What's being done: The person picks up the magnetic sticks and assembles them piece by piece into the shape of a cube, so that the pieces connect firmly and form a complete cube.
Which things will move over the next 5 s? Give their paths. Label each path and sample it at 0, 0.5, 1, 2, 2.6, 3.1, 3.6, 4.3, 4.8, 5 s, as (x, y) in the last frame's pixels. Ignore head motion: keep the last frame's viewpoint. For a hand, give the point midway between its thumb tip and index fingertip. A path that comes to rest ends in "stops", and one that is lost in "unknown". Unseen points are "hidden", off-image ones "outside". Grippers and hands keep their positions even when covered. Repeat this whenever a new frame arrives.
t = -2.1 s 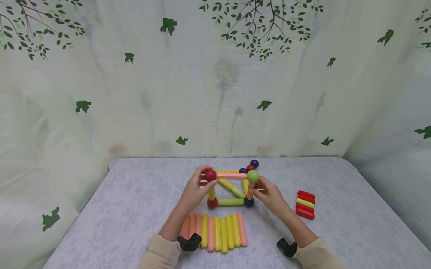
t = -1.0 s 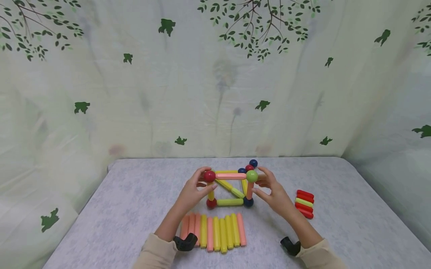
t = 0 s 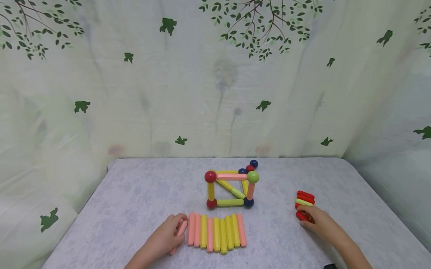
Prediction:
long pink magnetic stick: (180, 234) (186, 211) (210, 200) (217, 193) (225, 200) (227, 194) (227, 192) (228, 188) (223, 184) (216, 179)
short red magnetic stick: (302, 217) (273, 208) (241, 201) (240, 198) (241, 198) (242, 199) (243, 198) (241, 195) (237, 196) (229, 194)
left hand: (181, 227) (182, 203) (201, 196) (217, 192) (224, 198) (222, 194) (213, 181) (213, 181) (208, 174) (202, 166)
right hand: (291, 218) (262, 209) (231, 203) (230, 200) (227, 200) (223, 198) (223, 196) (232, 189) (239, 178) (232, 180)

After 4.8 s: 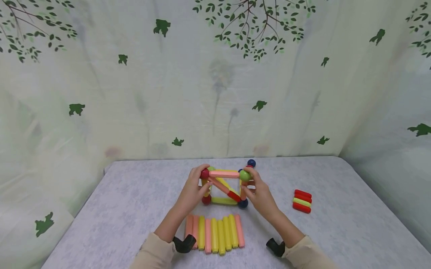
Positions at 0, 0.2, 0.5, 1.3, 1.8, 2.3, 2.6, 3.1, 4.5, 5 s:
long pink magnetic stick: (220, 185) (213, 180) (210, 177) hidden hidden hidden hidden hidden hidden hidden
short red magnetic stick: (234, 197) (226, 195) (220, 195) (218, 190) hidden hidden hidden hidden hidden hidden
long pink magnetic stick: (240, 231) (240, 231) (240, 231) (240, 231) (240, 231) (240, 231) (240, 231) (241, 223) (231, 178) (231, 177)
red magnetic ball: (249, 167) (249, 167) (249, 167) (249, 167) (249, 167) (249, 167) (249, 167) (249, 167) (249, 167) (260, 175)
left hand: (205, 175) (199, 167) (194, 162) (222, 178) (217, 179) (212, 180) (211, 179) (211, 178) (217, 179) (217, 180)
right hand: (236, 178) (228, 180) (225, 179) (238, 192) (239, 206) (238, 204) (235, 208) (238, 231) (252, 165) (251, 174)

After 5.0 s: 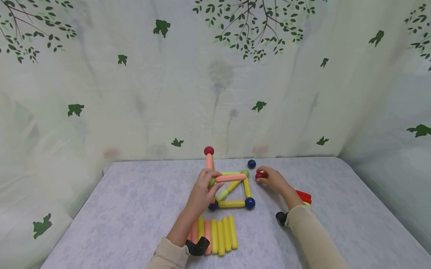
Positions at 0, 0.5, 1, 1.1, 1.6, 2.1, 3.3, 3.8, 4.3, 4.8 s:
red magnetic ball: (261, 176) (254, 174) (251, 176) stops
long yellow magnetic stick: (234, 232) (234, 232) (234, 232) (234, 232) (233, 232) (247, 207) (251, 192) stops
left hand: (216, 180) (216, 180) (216, 180) (216, 180) (216, 180) (216, 180) (216, 181) (212, 179) (207, 181) (189, 201)
right hand: (250, 175) (248, 172) (250, 180) (247, 190) (222, 223) (237, 200) (242, 186) (245, 181) (245, 180) (280, 187)

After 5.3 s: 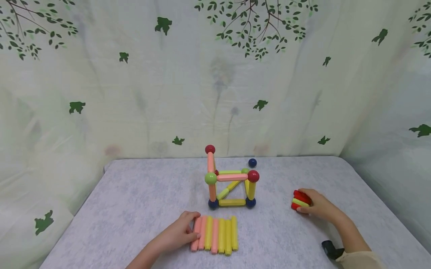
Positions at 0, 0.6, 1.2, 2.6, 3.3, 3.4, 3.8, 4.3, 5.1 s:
row of long pink and yellow sticks: (215, 235) (227, 237) stops
bunch of short red and green sticks: (300, 200) (293, 207) (298, 205) stops
long pink magnetic stick: (196, 234) (207, 236) (208, 211) (224, 205) (229, 198) (230, 198) (229, 194) (229, 189) (226, 187)
short red magnetic stick: (296, 207) (293, 215) (270, 206) (241, 200) (243, 200) (243, 200) (245, 199) (242, 195) (241, 197)
long yellow magnetic stick: (234, 233) (246, 234) stops
long yellow magnetic stick: (228, 237) (240, 239) stops
long pink magnetic stick: (203, 232) (214, 235) stops
short green magnetic stick: (300, 203) (295, 209) hidden (297, 211) stops
left hand: (195, 224) (206, 227) (203, 202) (222, 200) (223, 197) (223, 198) (211, 186) (212, 179) (208, 174)
right hand: (292, 201) (285, 214) (260, 208) (230, 201) (228, 201) (226, 201) (225, 197) (225, 192) (241, 179)

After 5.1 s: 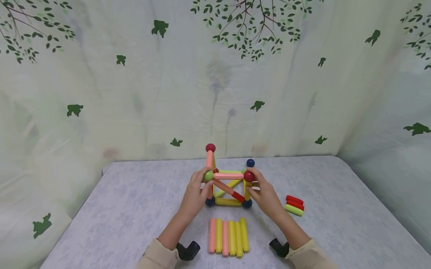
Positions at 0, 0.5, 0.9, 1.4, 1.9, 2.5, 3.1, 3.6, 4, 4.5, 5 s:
magnetic cube frame: (229, 184) (225, 178) (226, 177) (226, 178) (225, 179) (221, 179) stops
short red magnetic stick: hidden (210, 180) (212, 177) (214, 173) (217, 170) (212, 171) stops
long pink magnetic stick: (229, 176) (219, 171) (218, 170) (212, 165) (207, 164) (203, 163) stops
red magnetic ball: (249, 176) (233, 182) (233, 181) (228, 181) (211, 185) (202, 183) stops
long yellow magnetic stick: (248, 191) (232, 199) (231, 196) (226, 201) (211, 200) (204, 198) (204, 198) (205, 199) stops
long pink magnetic stick: (223, 187) (215, 180) (215, 180) hidden hidden hidden hidden hidden hidden hidden hidden
short red magnetic stick: (238, 197) (224, 196) (223, 195) (219, 193) hidden hidden hidden hidden hidden hidden hidden
long yellow magnetic stick: (244, 235) (244, 235) (244, 235) (244, 235) (244, 235) (244, 235) (243, 216) (223, 183) stops
left hand: (206, 175) (201, 160) (205, 162) (226, 181) (209, 184) (200, 183) (201, 182) (202, 182) (212, 184) stops
right hand: (239, 179) (225, 185) (239, 176) (241, 194) (237, 205) (234, 208) (238, 220) (216, 184) (217, 183) (247, 162) (243, 167)

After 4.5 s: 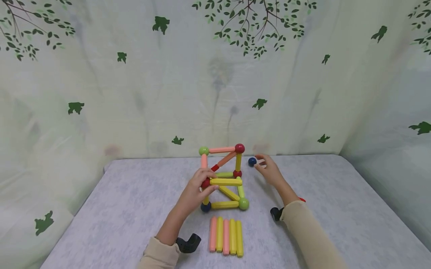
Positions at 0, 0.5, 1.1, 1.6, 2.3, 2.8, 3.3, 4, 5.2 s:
blue magnetic ball: (253, 161) (253, 166) (253, 172) (249, 179) stops
long yellow magnetic stick: (240, 238) (240, 238) (240, 238) (240, 238) (241, 237) (249, 198) (247, 193) stops
left hand: (212, 184) (212, 184) (212, 183) (212, 182) (212, 183) (211, 182) (210, 181) (207, 179) (208, 233)
right hand: (248, 160) (245, 165) (246, 170) (245, 176) (230, 230) (239, 193) (239, 188) (238, 180) (286, 216)

